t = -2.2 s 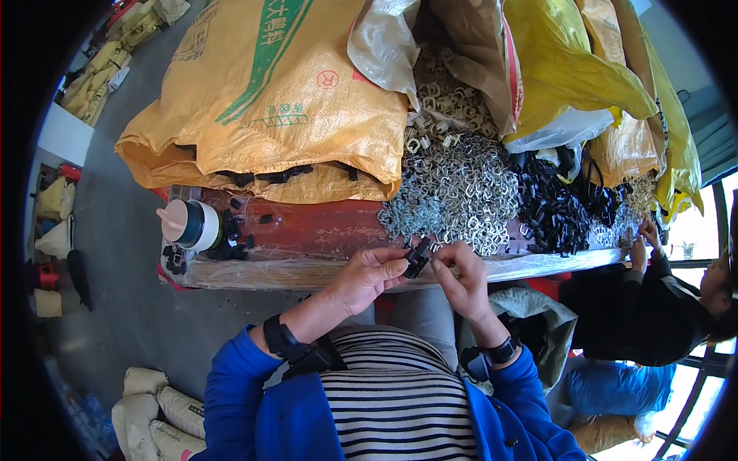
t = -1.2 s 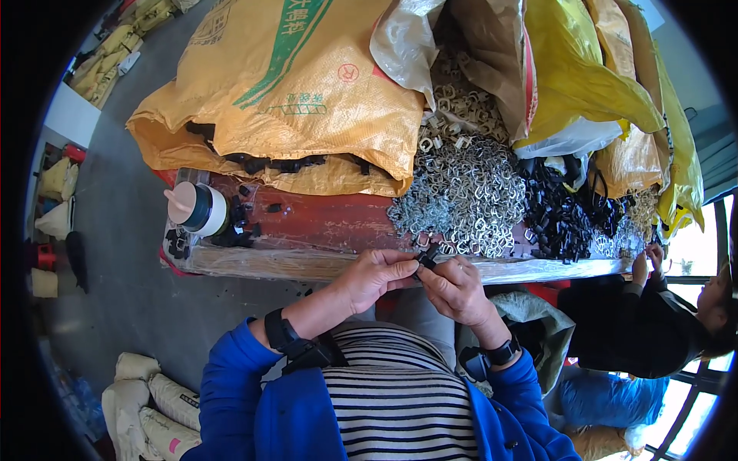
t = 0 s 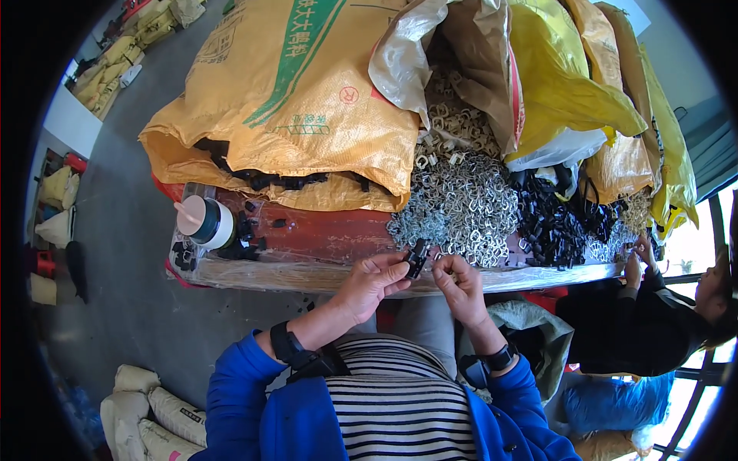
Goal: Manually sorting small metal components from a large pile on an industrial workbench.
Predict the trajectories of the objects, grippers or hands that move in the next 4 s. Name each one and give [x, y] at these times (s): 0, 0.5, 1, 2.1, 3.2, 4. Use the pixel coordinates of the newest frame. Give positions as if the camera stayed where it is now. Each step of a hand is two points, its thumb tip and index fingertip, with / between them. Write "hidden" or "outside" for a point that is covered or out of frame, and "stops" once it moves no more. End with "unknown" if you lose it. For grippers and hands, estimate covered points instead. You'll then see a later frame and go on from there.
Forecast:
black plastic inner core: [416, 258] [424, 266] [427, 275] [416, 249] [420, 258] [420, 262]
left hand: [401, 266]/[410, 258] [409, 273]/[420, 267] [411, 283]/[420, 277] [400, 253]/[412, 249] [410, 262]/[416, 256] [417, 267]/[423, 263]
right hand: [434, 272]/[437, 273] [431, 282]/[437, 281] [429, 296]/[431, 297] [424, 253]/[415, 248] [428, 267]/[435, 271] [431, 263]/[437, 252]

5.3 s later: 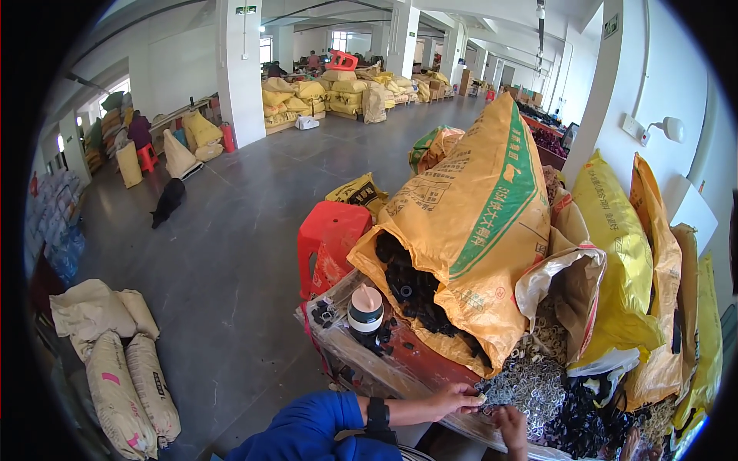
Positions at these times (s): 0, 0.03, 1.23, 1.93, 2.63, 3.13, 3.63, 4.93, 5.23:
black plastic inner core: [481, 399] [481, 399] [489, 407] [488, 410] [489, 414] [485, 417] [487, 422] [497, 396] [494, 394]
left hand: [478, 399]/[481, 399] [479, 399]/[481, 398] [484, 404]/[487, 405] [482, 408]/[490, 407] [486, 413]/[492, 407] [483, 411]/[488, 412] [483, 409]/[488, 416] [491, 395]/[494, 396] [487, 394]/[491, 391]
right hand: [508, 407]/[502, 415] [499, 408]/[493, 415] [485, 411]/[496, 402] [478, 416]/[493, 402] [479, 420]/[494, 407] [477, 422]/[490, 407] [481, 427]/[492, 413] [590, 379]/[594, 376] [585, 381]/[592, 378]

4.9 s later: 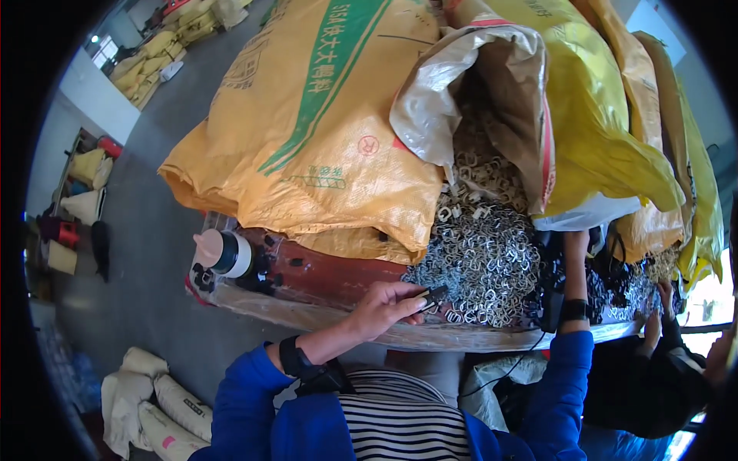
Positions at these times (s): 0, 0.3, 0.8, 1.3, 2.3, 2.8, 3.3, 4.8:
black plastic inner core: [432, 296] [423, 299] [410, 335] [404, 346] [407, 351] hidden hidden hidden
black plastic handle shell: hidden hidden [596, 288] [446, 352] [432, 367] [474, 346] hidden hidden
cream plastic clip: [426, 303] [413, 300] [401, 337] [402, 340] hidden hidden hidden hidden
left hand: [421, 301]/[430, 294] [411, 306]/[420, 292] [396, 346]/[401, 325] [401, 350]/[408, 335] [413, 351]/[420, 325] [431, 340]/[432, 311] [380, 249]/[364, 218] [366, 304]/[358, 297]
right hand: [569, 220]/[573, 214] [563, 223]/[570, 217] [597, 294]/[601, 285] [446, 363]/[441, 337] [421, 396]/[424, 336] [478, 364]/[478, 323] [558, 387]/[567, 385] [421, 313]/[422, 309]

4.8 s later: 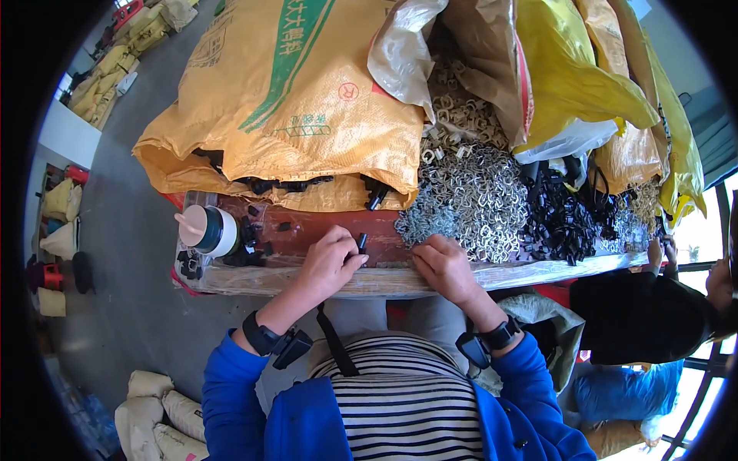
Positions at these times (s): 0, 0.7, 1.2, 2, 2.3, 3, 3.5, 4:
black plastic inner core: [361, 243] [379, 278] [399, 269] [416, 271] [417, 271] [443, 266] [442, 245] [447, 250]
left hand: [364, 257]/[354, 252] [394, 278]/[393, 269] [418, 271]/[413, 269] [412, 266]/[420, 259] [405, 269]/[418, 271] [435, 277]/[445, 275] [434, 250]/[444, 247] [432, 254]/[443, 249]
right hand: [421, 258]/[422, 254] [402, 271]/[401, 270] [423, 266]/[422, 273] [427, 280]/[430, 279] [422, 285]/[425, 282] [445, 283]/[450, 282] [491, 235]/[491, 234] [467, 252]/[456, 260]

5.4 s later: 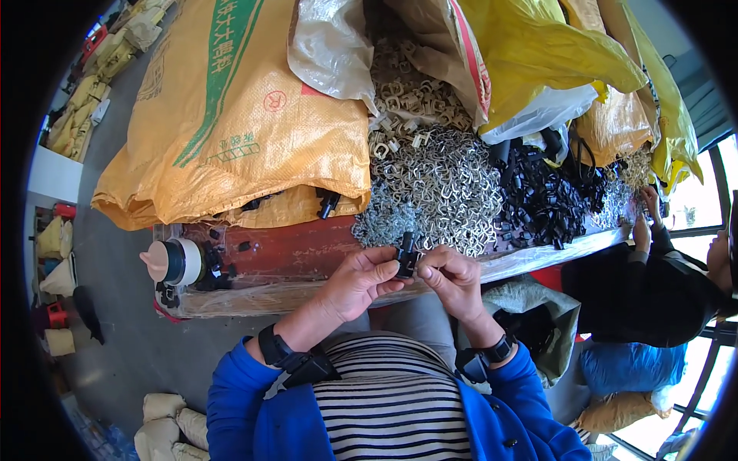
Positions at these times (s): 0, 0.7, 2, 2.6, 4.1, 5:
black plastic inner core: [407, 255] [410, 274] [391, 243] [399, 246] [427, 248] [408, 261]
cream plastic clip: hidden hidden [400, 252] [396, 255] [422, 256] hidden
left hand: [393, 263]/[404, 256] [399, 287]/[411, 280] [376, 253]/[389, 244] [394, 255]/[401, 253] [421, 257]/[427, 252] [395, 260]/[404, 254]
right hand: [422, 268]/[422, 267] [414, 296]/[422, 283] [409, 246]/[411, 243] [461, 243]/[469, 235] [450, 240]/[454, 231] [533, 235]/[507, 224]

